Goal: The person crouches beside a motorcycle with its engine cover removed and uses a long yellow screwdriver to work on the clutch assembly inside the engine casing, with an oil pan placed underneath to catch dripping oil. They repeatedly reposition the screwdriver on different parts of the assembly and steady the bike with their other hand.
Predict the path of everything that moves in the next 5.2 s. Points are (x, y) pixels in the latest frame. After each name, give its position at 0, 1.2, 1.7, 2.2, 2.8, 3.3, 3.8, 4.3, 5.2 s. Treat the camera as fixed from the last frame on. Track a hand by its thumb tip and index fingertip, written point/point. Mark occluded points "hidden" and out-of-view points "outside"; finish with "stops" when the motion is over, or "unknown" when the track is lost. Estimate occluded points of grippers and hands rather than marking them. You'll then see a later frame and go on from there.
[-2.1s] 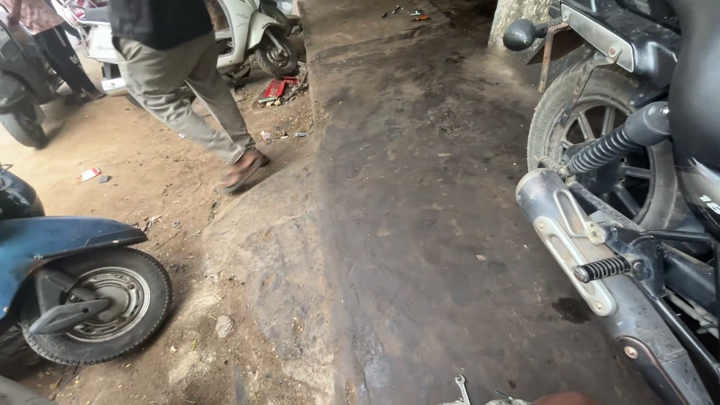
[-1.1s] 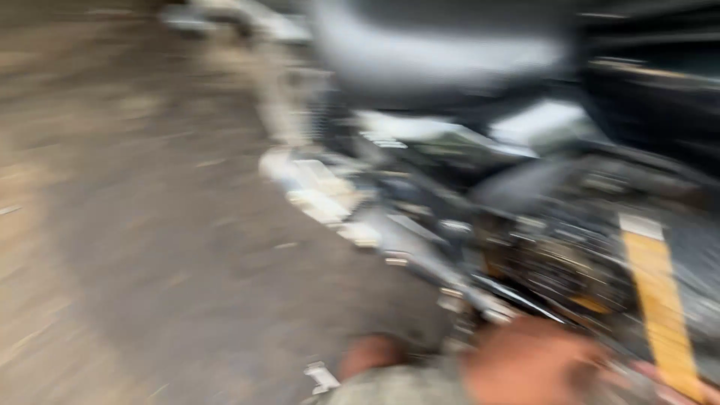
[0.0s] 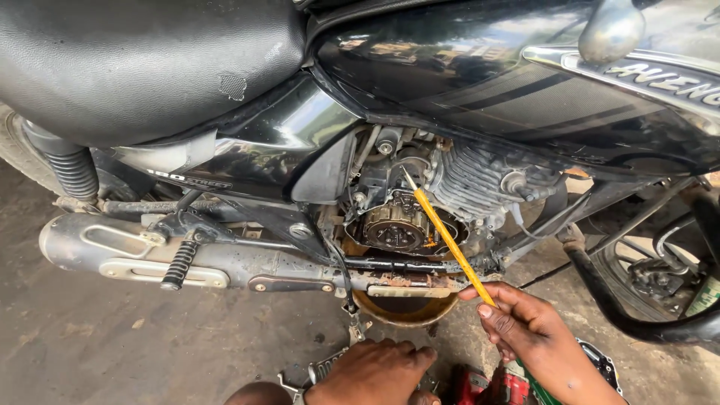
long yellow screwdriver shaft: (456, 250) (442, 259) (444, 254) (443, 258) (443, 259) (445, 256) (444, 265) (446, 276) (466, 282)
left hand: (431, 404)/(423, 358) outside/(428, 363) outside/(431, 359) outside/(429, 365) outside/(431, 360) outside/(435, 362) (402, 269)/(393, 254) (361, 251)/(362, 242) (377, 274)/(376, 256)
right hand: (480, 313)/(468, 298) (476, 317)/(457, 301) (484, 314)/(466, 297) (482, 315)/(464, 299) (484, 316)/(464, 296) (487, 315)/(470, 297) (496, 318)/(485, 299) (492, 319)/(485, 298) (510, 307)/(501, 284)

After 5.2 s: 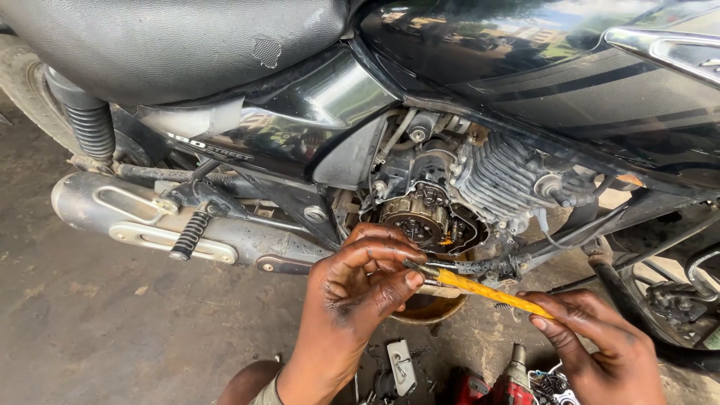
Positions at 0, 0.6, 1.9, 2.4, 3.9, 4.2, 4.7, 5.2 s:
long yellow screwdriver shaft: (495, 295) (501, 299) (519, 282) (520, 271) (450, 331) (443, 371) (466, 326) (485, 304)
green screwdriver handle: hidden hidden (585, 334) hidden hidden (622, 400) outside outside
left hand: (416, 280)/(417, 262) (419, 291)/(418, 268) (397, 271)/(404, 256) (394, 266)/(410, 253) (397, 255)/(387, 255) (400, 256)/(393, 258) (377, 246)/(381, 240) (383, 238)/(374, 241)
right hand: (541, 325)/(532, 300) (541, 321)/(533, 303) (539, 321)/(535, 304) (539, 323)/(536, 303) (495, 375)/(480, 346) (498, 393)/(467, 360) (531, 368)/(508, 359) (509, 363)/(498, 361)

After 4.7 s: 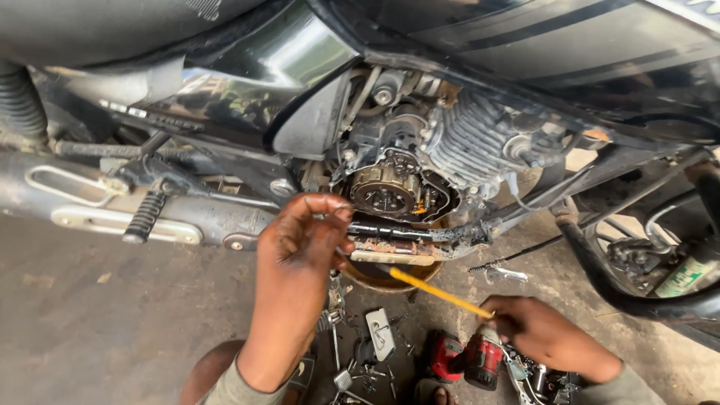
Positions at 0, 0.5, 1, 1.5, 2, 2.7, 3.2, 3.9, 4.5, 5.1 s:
long yellow screwdriver shaft: (443, 295) (460, 272) (460, 273) (457, 273) (456, 274) (457, 266) (441, 273) (379, 262) (376, 253) (360, 252)
green screwdriver handle: (575, 369) (560, 383) (574, 388) hidden hidden (576, 380) (520, 389) (411, 372) (402, 369) (396, 368)
left hand: (344, 218)/(348, 212) (349, 210)/(340, 213) (363, 209)/(357, 213) (376, 218)/(375, 216) (371, 213)/(376, 212) (400, 226)/(398, 233) (430, 248)/(426, 250) (360, 243)/(366, 242) (353, 232)/(357, 233) (339, 227)/(345, 226)
right hand: (505, 330)/(484, 323) (485, 327)/(474, 326) (484, 322)/(477, 323) (488, 321)/(478, 319) (492, 317)/(481, 316) (490, 311)/(479, 304) (464, 327)/(447, 311) (425, 334)/(424, 312) (421, 371)/(423, 367) (399, 380)/(398, 357)

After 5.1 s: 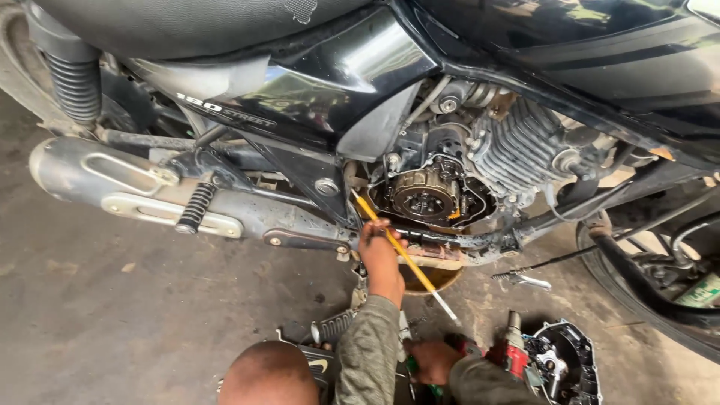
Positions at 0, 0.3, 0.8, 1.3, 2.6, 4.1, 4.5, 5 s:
long yellow screwdriver shaft: (399, 247) (383, 239) (394, 238) (404, 239) (434, 278) (426, 268) (410, 274) (401, 267)
green screwdriver handle: (414, 366) (490, 371) (521, 313) (521, 315) (467, 327) (465, 316) hidden hidden
left hand: (380, 222)/(386, 221) (358, 205)/(370, 216) (352, 204)/(372, 223) (359, 208)/(380, 228) (409, 246)/(427, 250) (398, 243)/(418, 254) (389, 244)/(407, 259) (383, 238)/(397, 254)
right hand: (417, 378)/(415, 355) (479, 372)/(491, 353) (526, 321)/(512, 305) (518, 334)/(517, 299) (458, 331)/(458, 317) (454, 316)/(460, 310) (424, 317)/(430, 319) (414, 309)/(421, 307)

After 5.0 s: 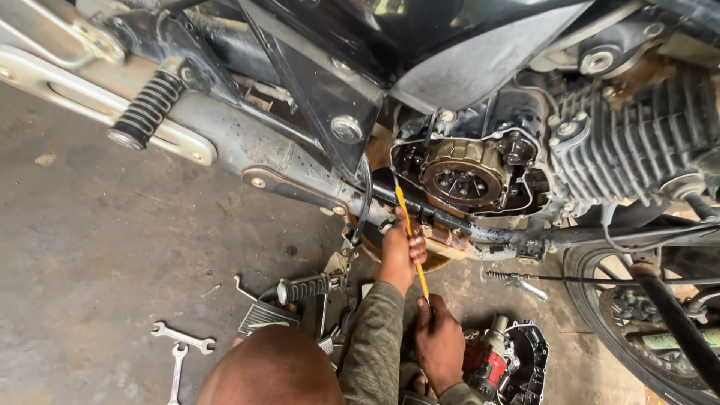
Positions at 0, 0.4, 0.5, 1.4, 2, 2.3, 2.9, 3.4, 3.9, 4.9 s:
long yellow screwdriver shaft: (414, 247) (391, 218) (390, 227) (386, 241) (424, 235) (427, 227) (438, 218) (440, 221) (430, 216) (422, 210)
green screwdriver handle: hidden hidden hidden (363, 345) (375, 319) (366, 310) hidden hidden hidden hidden
left hand: (398, 209)/(412, 232) (378, 186)/(391, 216) (380, 195)/(394, 221) (397, 188)/(403, 189) (465, 185)/(460, 192) (461, 192)/(465, 195) (484, 177)/(456, 211) (484, 176)/(457, 211) (459, 186)/(445, 200) (440, 189)/(430, 201)
right hand: (421, 300)/(426, 298) (397, 282)/(394, 280) (389, 287)/(384, 285) (392, 252)/(374, 254) (418, 253)/(389, 263) (398, 270)/(371, 279) (403, 270)/(382, 289) (409, 270)/(385, 289) (410, 268)/(386, 287) (405, 256)/(385, 273)

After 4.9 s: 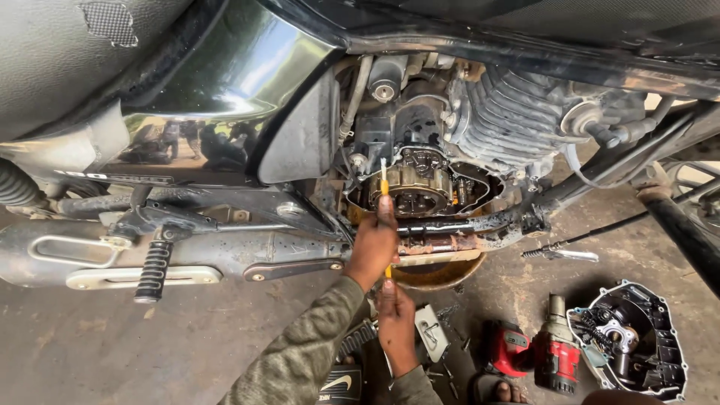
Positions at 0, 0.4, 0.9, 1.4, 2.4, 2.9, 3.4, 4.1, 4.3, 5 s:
long yellow screwdriver shaft: (386, 234) (395, 236) (393, 236) (397, 240) (406, 215) (392, 228) stops
green screwdriver handle: hidden hidden hidden hidden hidden (381, 360) (375, 369) (373, 375) (372, 377) (373, 385)
left hand: (390, 209)/(392, 222) (411, 223)/(405, 228) (400, 222)/(396, 224) (401, 207)/(409, 225) (398, 171)/(412, 205) (396, 200)/(398, 215) (401, 200)/(397, 210) (400, 192)/(396, 210) (395, 197)/(392, 219) (397, 202)/(392, 213)
right hand: (388, 283)/(381, 304) (395, 283)/(386, 305) (394, 283)/(382, 306) (395, 292)/(384, 314) (411, 270)/(406, 289) (395, 285)/(385, 316) (392, 288)/(379, 320) (389, 292)/(368, 309) (389, 297)/(374, 325) (388, 298)/(375, 329)

